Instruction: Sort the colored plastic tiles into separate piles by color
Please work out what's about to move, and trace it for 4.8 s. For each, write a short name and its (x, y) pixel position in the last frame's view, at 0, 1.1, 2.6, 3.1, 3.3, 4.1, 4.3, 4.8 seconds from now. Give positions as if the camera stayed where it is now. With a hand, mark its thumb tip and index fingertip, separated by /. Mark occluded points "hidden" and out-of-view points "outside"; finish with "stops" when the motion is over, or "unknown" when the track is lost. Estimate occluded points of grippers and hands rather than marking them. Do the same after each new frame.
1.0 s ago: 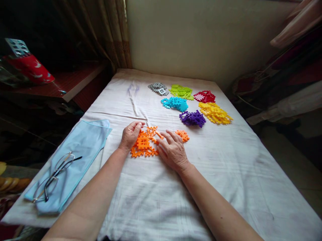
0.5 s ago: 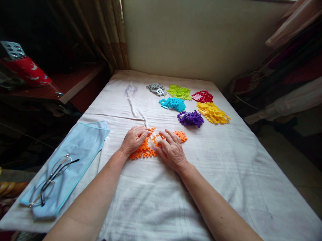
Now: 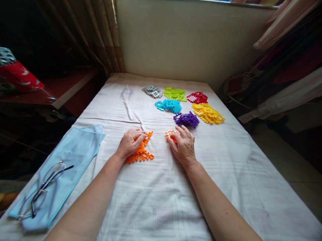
orange plastic tile: (148, 136) (151, 147) (167, 136) (170, 135) (170, 135) hidden hidden hidden
orange triangular tile: (146, 156) (146, 156) (146, 156) (146, 156) (146, 156) (146, 157) (156, 150) (163, 141)
left hand: (144, 135)/(147, 137) (146, 139)/(149, 137) (146, 139)/(149, 138) (146, 139)/(149, 138) (146, 139)/(149, 138) (145, 139)/(149, 137) (145, 138)/(148, 137) (133, 128)/(138, 129)
right hand: (170, 138)/(170, 137) (153, 151)/(153, 151) (167, 138)/(161, 137) (172, 140)/(167, 138) (171, 140)/(168, 139) (151, 163)/(152, 160) (156, 154)/(159, 152) (165, 146)/(167, 146)

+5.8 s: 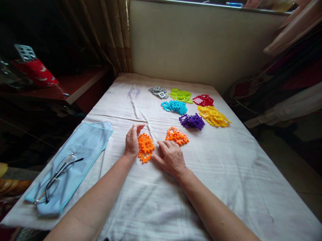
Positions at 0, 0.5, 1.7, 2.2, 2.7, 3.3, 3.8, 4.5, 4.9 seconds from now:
orange square window tile: (146, 143) (149, 144) (148, 142) (148, 143) (172, 135) (171, 134) hidden hidden hidden
orange square window tile: (144, 156) (146, 155) (149, 156) (149, 156) (149, 156) (149, 156) (148, 154) (165, 139) (161, 137)
left hand: (134, 125)/(143, 126) (135, 126)/(145, 126) (134, 124)/(145, 127) (130, 124)/(142, 125) (122, 120)/(133, 121) (126, 124)/(128, 120) (134, 130)/(133, 124) stops
right hand: (152, 154)/(156, 144) (148, 153)/(154, 141) (157, 150)/(153, 144) (152, 150)/(151, 148) (174, 139)/(172, 137) (165, 145)/(163, 143) (149, 162)/(151, 154) (167, 143)/(167, 141) (171, 142)/(170, 137)

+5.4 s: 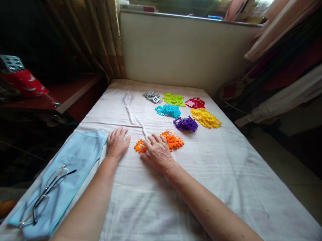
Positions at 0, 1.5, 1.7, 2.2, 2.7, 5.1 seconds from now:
orange square window tile: (141, 146) (156, 142) hidden hidden hidden hidden
pile of orange tiles: (173, 140) (165, 141) (160, 139) (134, 133) (135, 134) (129, 141)
pile of yellow tiles: (206, 118) (206, 118) (206, 118) (206, 118) hidden (162, 126)
pile of red tiles: (195, 103) (195, 103) (195, 103) (195, 103) (195, 103) (178, 114)
pile of lime green tiles: (174, 99) (174, 99) (174, 99) (174, 99) (174, 99) (167, 98)
left hand: (128, 136)/(127, 130) (130, 137)/(125, 129) (126, 136)/(120, 129) (131, 139)/(124, 125) (133, 137)/(127, 122) unknown
right hand: (142, 153)/(143, 142) (178, 136)/(177, 133) (169, 132)/(168, 129) (156, 110)/(152, 106) unknown

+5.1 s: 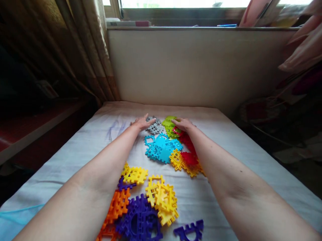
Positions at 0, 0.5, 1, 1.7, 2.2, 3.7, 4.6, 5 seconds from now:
pile of purple tiles: (139, 218) (139, 218) (139, 218) (139, 218) (139, 218) (134, 235) hidden hidden
pile of light blue tiles: (162, 148) (157, 169) (158, 184) (158, 184) (158, 184) (151, 194) hidden hidden
pile of red tiles: (188, 149) (199, 150) (199, 150) (199, 150) (199, 150) (151, 191) hidden hidden
pile of lime green tiles: (171, 126) (160, 142) (141, 163) stops
pile of gray tiles: hidden (135, 143) (123, 157) (125, 160) (107, 165) outside outside hidden
heap of mixed colored tiles: hidden hidden hidden hidden hidden (145, 210) (141, 210) (144, 228)
right hand: (169, 121)/(173, 121) (141, 151)/(142, 147) (151, 127)/(155, 124) (155, 126)/(156, 120) (136, 128)/(137, 122) (156, 178)/(156, 163) unknown

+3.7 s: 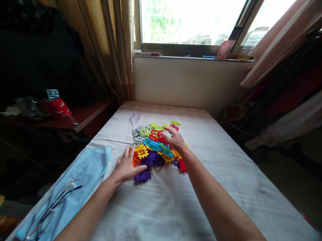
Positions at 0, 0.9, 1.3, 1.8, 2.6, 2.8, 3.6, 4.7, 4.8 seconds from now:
heap of mixed colored tiles: (156, 147) (157, 139) (156, 151) (157, 148) (153, 146) (154, 147) (155, 153) (151, 145) (150, 145)
left hand: (145, 165)/(134, 145) (159, 132)/(147, 121) (146, 172)/(139, 147) (160, 167)/(161, 153) (148, 127)/(142, 127) (154, 125)/(151, 128) (143, 177)/(144, 152) (160, 190)/(157, 156) (158, 191)/(158, 158)

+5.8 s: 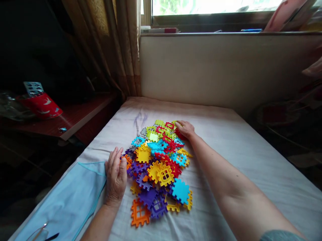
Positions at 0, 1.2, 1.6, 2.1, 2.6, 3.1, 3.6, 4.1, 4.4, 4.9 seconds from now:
pile of lime green tiles: (161, 129) (197, 131) (197, 131) (185, 127) (187, 130) stops
heap of mixed colored tiles: (157, 166) (167, 168) (170, 170) (169, 170) (184, 169) (185, 163) stops
left hand: (122, 161)/(123, 149) (159, 133)/(160, 131) (161, 122)/(160, 120) (172, 123)/(169, 122) (171, 217)/(168, 168) (181, 189)/(168, 161) (136, 203)/(128, 180) (146, 191)/(142, 174) (140, 165)/(140, 157) (120, 157)/(132, 154)
right hand: (176, 124)/(176, 123) (221, 151)/(211, 153) (222, 151)/(212, 152) (221, 151)/(211, 153) (222, 152)/(212, 153) (237, 182)/(222, 180) (237, 197)/(222, 194) (227, 206)/(218, 197) (229, 211)/(221, 202) (227, 202)/(219, 201)

